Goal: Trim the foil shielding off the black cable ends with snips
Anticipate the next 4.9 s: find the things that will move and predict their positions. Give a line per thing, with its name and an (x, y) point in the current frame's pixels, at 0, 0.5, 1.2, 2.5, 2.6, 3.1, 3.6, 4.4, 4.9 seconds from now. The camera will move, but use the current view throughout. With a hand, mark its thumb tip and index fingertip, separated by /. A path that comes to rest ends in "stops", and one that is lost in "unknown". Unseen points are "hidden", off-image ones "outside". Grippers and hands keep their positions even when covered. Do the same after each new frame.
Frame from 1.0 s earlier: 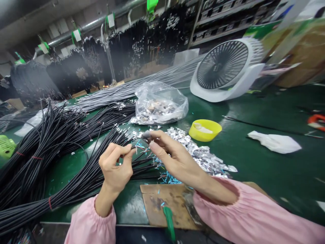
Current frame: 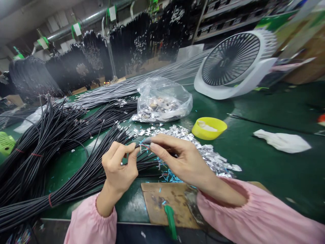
black thread snips: (168, 150) (168, 151) (171, 162) (171, 153) (171, 152) (169, 153) (169, 156) (172, 143) (167, 151)
black cable: (136, 147) (136, 149) (148, 155) (144, 149) (144, 149) (144, 150) (143, 149) (143, 153) (134, 148)
left hand: (136, 148)/(137, 150) (141, 142)/(133, 165) (156, 153)/(148, 165) (146, 150)/(141, 158) (146, 150)/(141, 158) (147, 152)/(145, 156) (142, 149)/(143, 153) (138, 154)/(143, 153) (133, 149)/(135, 151)
right hand: (148, 144)/(143, 146) (147, 144)/(145, 149) (161, 140)/(162, 151) (152, 146)/(152, 150) (151, 146)/(151, 151) (153, 149)/(152, 151) (155, 149)/(152, 155) (150, 149)/(151, 155) (151, 143)/(142, 138)

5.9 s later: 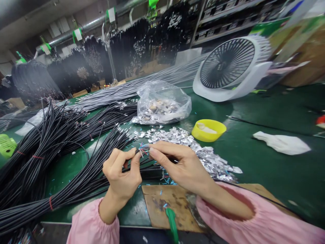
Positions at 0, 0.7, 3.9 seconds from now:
black thread snips: (170, 159) (168, 157) (196, 126)
right hand: (149, 148)/(142, 157) (147, 148)/(147, 162) (163, 124)/(178, 142)

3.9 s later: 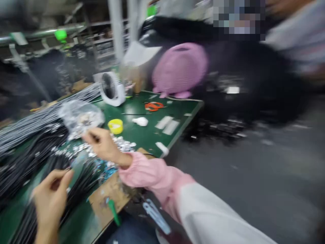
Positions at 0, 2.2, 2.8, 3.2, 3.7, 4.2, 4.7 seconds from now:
black thread snips: (95, 138) (85, 151) (89, 156) (88, 160) (87, 175) (90, 159) (90, 158)
black cable: hidden (74, 167) (76, 172) (74, 174) (68, 176) (72, 175) (72, 176)
right hand: (76, 144)/(89, 153) (71, 160)/(68, 156) (71, 166)/(70, 162) (75, 165)/(70, 167) (76, 171)/(68, 178) (74, 165)/(71, 157) (74, 165)/(71, 158)

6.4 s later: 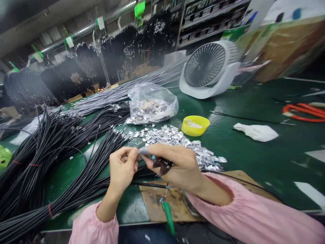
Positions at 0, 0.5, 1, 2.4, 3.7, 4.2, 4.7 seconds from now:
black thread snips: (162, 163) (165, 143) (167, 147) (162, 151) hidden hidden (187, 116)
black cable: hidden hidden hidden hidden (106, 141) (97, 136) (137, 146)
left hand: (141, 147)/(140, 157) (142, 148)/(141, 156) (143, 149)/(142, 157) (138, 152)/(138, 153) (113, 151)/(112, 146) (108, 142)/(110, 141) (139, 148)/(142, 145)
right hand: (149, 153)/(139, 154) (144, 144)/(143, 140) (146, 144)/(143, 143) (146, 148)/(144, 151) unknown

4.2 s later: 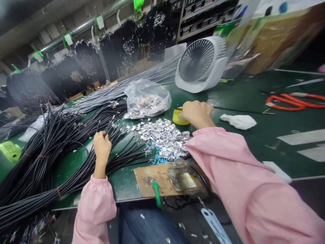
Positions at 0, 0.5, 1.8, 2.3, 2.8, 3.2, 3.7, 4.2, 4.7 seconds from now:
black thread snips: hidden (179, 109) (147, 132) (150, 137) (151, 137) (151, 137) (154, 133) (153, 132) (160, 121)
black cable: (98, 130) (132, 137) (126, 138) (127, 138) (127, 138) (128, 139) (133, 139) stops
left hand: (108, 135)/(110, 134) (134, 138)/(137, 135) (128, 133)/(128, 146) (128, 134)/(129, 148) (128, 134)/(130, 147) (129, 135)/(129, 150) (132, 141)/(134, 140) (135, 136)/(130, 152) (133, 140)/(134, 144)

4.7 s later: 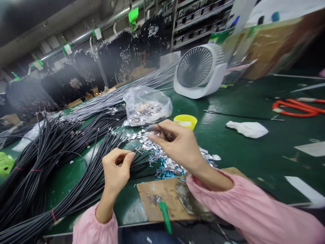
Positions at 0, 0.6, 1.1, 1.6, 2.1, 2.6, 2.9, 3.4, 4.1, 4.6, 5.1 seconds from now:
black thread snips: (165, 133) (160, 146) (160, 147) (153, 150) (155, 155) (156, 155) (155, 156) (150, 143) (172, 131) (156, 146) (153, 149)
black cable: (133, 152) (136, 154) (133, 155) (126, 152) (127, 153) (127, 152) (125, 156) (135, 155) stops
left hand: (134, 153)/(136, 157) (140, 156)/(137, 163) (132, 156)/(134, 159) (126, 153)/(127, 155) (125, 154)/(127, 155) (124, 151)/(129, 162) (124, 146)/(121, 169) (134, 154)/(139, 163) (138, 152)/(136, 171) (137, 153)/(138, 170) (134, 153)/(135, 172)
right hand: (143, 135)/(148, 137) (141, 147)/(142, 152) (138, 146)/(143, 155) (140, 146)/(133, 142) (136, 149)/(132, 155) (139, 148)/(132, 151) (137, 150)/(133, 155) (138, 151)/(141, 155) (151, 133)/(153, 140) (135, 150)/(144, 161) (140, 143)/(148, 152)

